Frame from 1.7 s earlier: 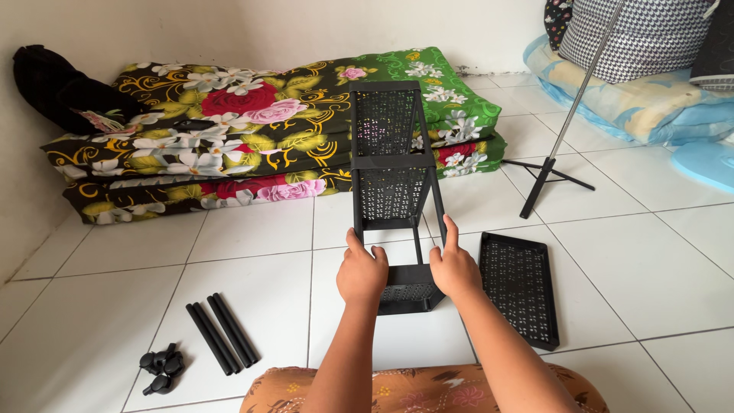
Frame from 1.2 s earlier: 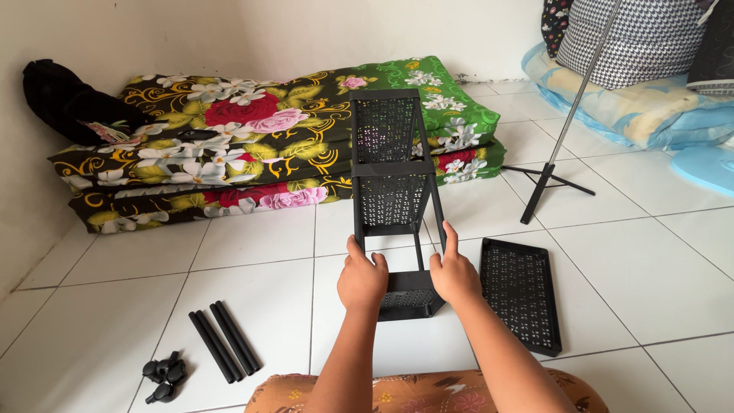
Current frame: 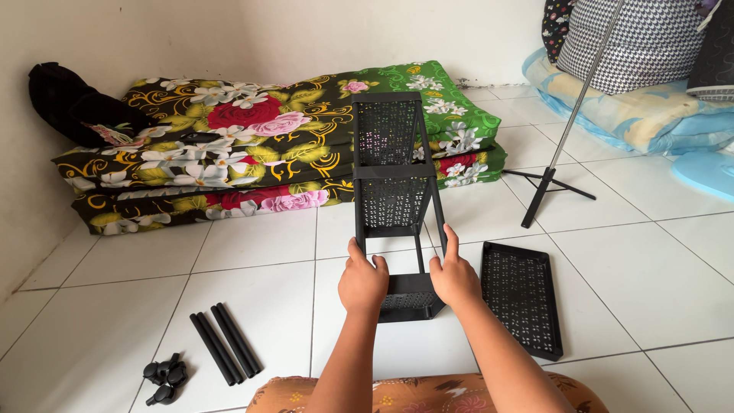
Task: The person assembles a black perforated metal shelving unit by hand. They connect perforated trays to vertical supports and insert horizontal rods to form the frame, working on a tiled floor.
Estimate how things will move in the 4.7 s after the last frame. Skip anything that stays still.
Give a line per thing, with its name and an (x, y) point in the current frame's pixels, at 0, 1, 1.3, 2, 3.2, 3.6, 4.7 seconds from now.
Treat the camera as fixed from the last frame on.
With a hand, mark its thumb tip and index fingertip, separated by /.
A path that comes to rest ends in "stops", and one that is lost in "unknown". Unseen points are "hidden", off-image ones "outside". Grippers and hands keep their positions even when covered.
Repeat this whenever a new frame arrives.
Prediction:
black three-tier shelf frame: (392, 205) (392, 205) (392, 204) (393, 213) (389, 220) (387, 227) (391, 238)
left hand: (374, 258)/(351, 240) (374, 258)/(350, 240) (373, 254)/(351, 240) (375, 231)/(356, 233) (362, 224)/(354, 230) (409, 240)/(400, 241) (448, 273)/(435, 282)
right hand: (437, 259)/(452, 225) (436, 258)/(452, 225) (433, 253)/(451, 221) (423, 235)/(444, 207) (429, 249)/(438, 235) (444, 275)/(445, 270) (462, 306)/(480, 290)

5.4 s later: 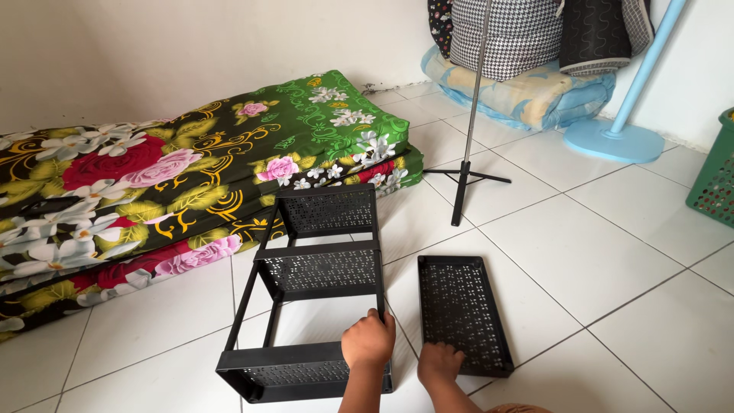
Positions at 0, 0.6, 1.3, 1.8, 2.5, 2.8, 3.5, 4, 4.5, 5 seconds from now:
black three-tier shelf frame: (318, 287) (318, 288) (316, 293) (312, 294) (309, 296) (302, 303) (317, 310) (329, 312) (367, 313) (408, 307)
black perforated tray: (462, 313) (436, 255) (359, 252) (358, 259) (350, 268) (348, 283) (332, 291) (321, 290) (301, 306) (290, 281)
left hand: (386, 313)/(376, 327) (388, 325)/(379, 331) (380, 337)/(374, 338) (376, 324)/(360, 305) (384, 333)/(367, 317) (374, 350)/(353, 330) (337, 362)/(312, 351) (320, 359)/(294, 351) (300, 370)/(271, 367) (299, 345)/(267, 344)
right hand: (429, 364)/(427, 362) (426, 307)/(431, 297) (379, 313)/(377, 302) (377, 315)/(375, 309) (384, 306)/(384, 299) (419, 295)/(416, 282) (370, 318)/(374, 280) (346, 354)/(352, 296) (336, 396)/(363, 363) (349, 366)/(381, 347)

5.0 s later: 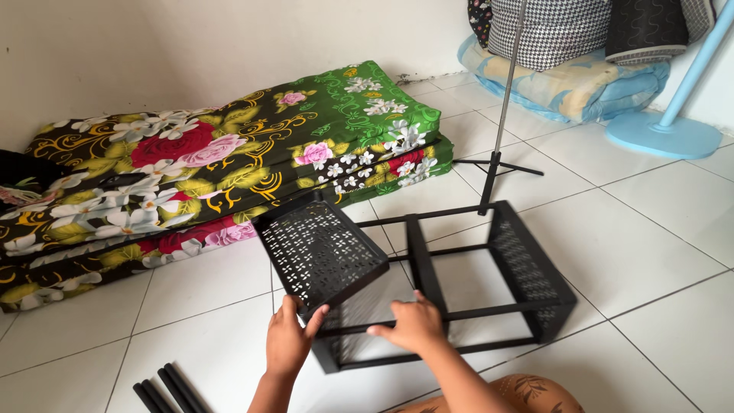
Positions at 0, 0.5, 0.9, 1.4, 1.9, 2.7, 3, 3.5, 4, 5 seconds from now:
black three-tier shelf frame: (427, 287) (462, 285) (456, 285) (451, 282) (348, 292) (348, 292) (348, 292) (348, 292) (442, 276) (436, 281)
black perforated tray: (320, 252) (269, 306) (252, 313) (249, 314) (239, 311) stops
black rod: (158, 397) (158, 397) (158, 397) (158, 397) (158, 397) (88, 412) (96, 405) (115, 351) (248, 306) (268, 316)
left hand: (326, 309)/(298, 306) (289, 333)/(267, 343) (270, 353)/(257, 353) (279, 362)/(286, 351) (262, 362)/(255, 353) (209, 410)/(172, 402) (203, 411)/(174, 400) (201, 368)/(169, 358) (301, 310)/(298, 308) (330, 318)/(323, 315)
right hand: (370, 332)/(400, 319) (381, 314)/(393, 288) (354, 327)/(361, 310) (355, 322)/(359, 306) (303, 376)/(294, 332) (254, 390)/(250, 352) (254, 386)/(250, 353) (302, 318)/(298, 292) (343, 325)/(343, 317) (336, 331)/(335, 314)

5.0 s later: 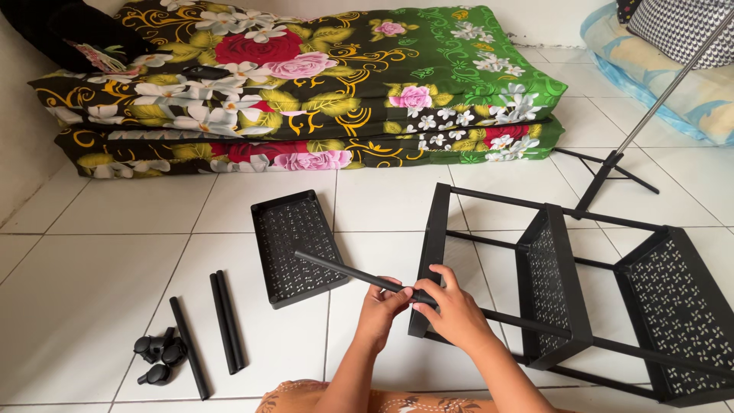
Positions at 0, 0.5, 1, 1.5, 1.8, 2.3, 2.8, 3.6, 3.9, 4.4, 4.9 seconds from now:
black three-tier shelf frame: (553, 289) (555, 288) (555, 287) (556, 291) (558, 294) (556, 293) (553, 293) (556, 296) (486, 293) stops
black rod: (358, 274) (355, 280) (358, 282) (354, 295) (353, 299) (354, 301) (353, 299) (354, 299) (379, 301) stops
black rod: (189, 348) (189, 348) (189, 348) (189, 348) (189, 348) (189, 348) (189, 348) (189, 348) (189, 348) (197, 336) (217, 326)
left hand: (408, 290)/(398, 284) (412, 292)/(401, 290) (417, 294)/(406, 304) (412, 292)/(401, 302) (402, 290)/(394, 311) (402, 295)/(394, 318) (404, 289)/(397, 309) (401, 287)/(398, 283) (345, 293)/(340, 270) (243, 347)/(235, 335) (246, 343)/(226, 351)
right hand: (416, 308)/(418, 289) (413, 307)/(418, 289) (417, 308)/(420, 292) (412, 323)/(438, 261) (407, 332)/(456, 268) (408, 332)/(452, 270) (407, 328)/(452, 270) (412, 307)/(439, 248) (372, 313)/(356, 262) (265, 353)/(244, 314) (274, 329)/(268, 289)

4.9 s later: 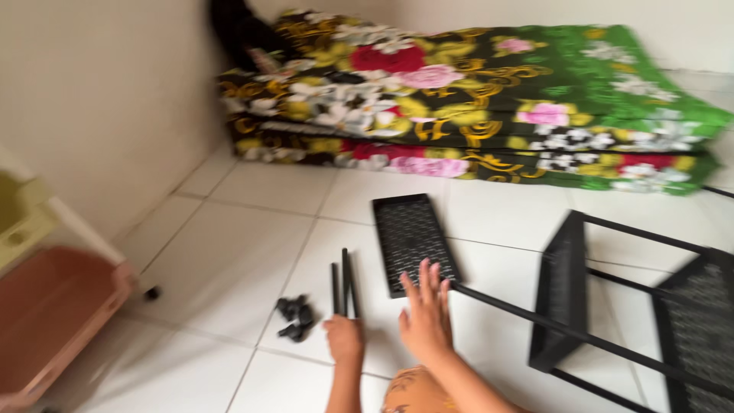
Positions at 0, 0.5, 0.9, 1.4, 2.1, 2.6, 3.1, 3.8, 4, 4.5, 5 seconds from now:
black three-tier shelf frame: (654, 327) outside outside outside outside outside outside outside outside outside outside
black rod: (495, 302) (490, 314) (511, 375) hidden hidden hidden hidden hidden hidden hidden hidden
black rod: (337, 298) (409, 236) (543, 234) (513, 252) (524, 246) (519, 247) (516, 249) (517, 252) (517, 252) (509, 257) (514, 244)
left hand: (355, 320)/(337, 323) (407, 270)/(399, 262) (529, 248)/(521, 231) (537, 248)/(536, 237) (572, 256)/(573, 251) (565, 265)/(567, 263) (566, 264)/(565, 260) (570, 266)/(563, 263) (570, 266)/(563, 263) (542, 252)/(532, 269) (556, 235)/(538, 255)
right hand: (403, 310)/(405, 274) (567, 300)/(576, 265) (594, 330)/(598, 306) (574, 263)/(579, 252) (582, 261)/(579, 261) (584, 259)/(580, 260) (583, 259)/(580, 261) (584, 260)/(580, 263) (584, 263)/(580, 264) (580, 261)/(589, 267) (594, 251)/(605, 255)

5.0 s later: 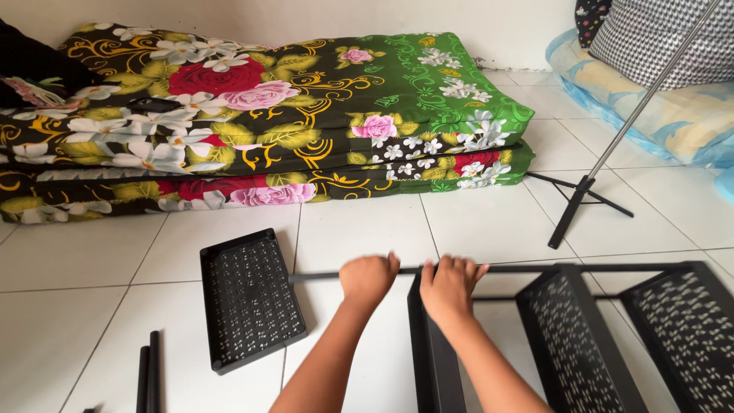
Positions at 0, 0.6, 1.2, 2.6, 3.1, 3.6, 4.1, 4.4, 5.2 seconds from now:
black three-tier shelf frame: (573, 336) (639, 371) outside outside outside outside outside outside (640, 412)
black rod: (351, 274) (353, 273) (342, 329) (346, 331) (335, 355) (335, 355) (335, 355) (332, 345) (337, 337)
left hand: (392, 255)/(380, 279) (413, 266)/(396, 289) (405, 329)/(388, 355) (399, 335)/(388, 363) outside/(272, 398) (241, 392)/(237, 394) (244, 381)/(235, 386) (345, 331)/(332, 335) (391, 330)/(374, 357)
right hand: (429, 264)/(442, 264) (439, 319)/(477, 272) (421, 388)/(448, 306) (430, 407)/(429, 310) outside outside outside outside/(435, 315) (417, 397)/(419, 324)

